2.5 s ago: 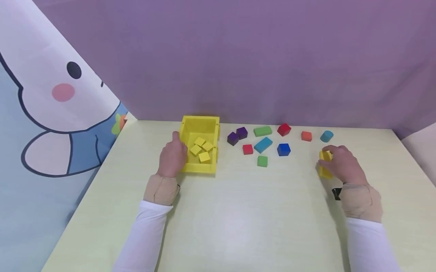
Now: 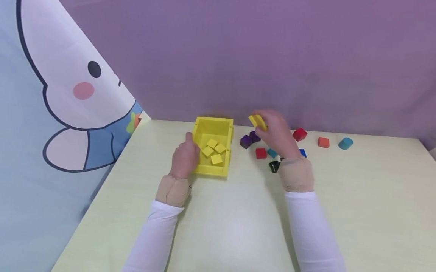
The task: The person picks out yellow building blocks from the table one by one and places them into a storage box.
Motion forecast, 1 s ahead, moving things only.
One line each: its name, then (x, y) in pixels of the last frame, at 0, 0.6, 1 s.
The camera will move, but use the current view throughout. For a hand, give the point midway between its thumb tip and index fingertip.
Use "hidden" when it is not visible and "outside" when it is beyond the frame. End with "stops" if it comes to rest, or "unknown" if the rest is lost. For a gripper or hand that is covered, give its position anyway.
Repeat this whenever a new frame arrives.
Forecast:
yellow arch block: (258, 122) (234, 120) (221, 119)
right hand: (252, 122) (228, 120) (214, 118)

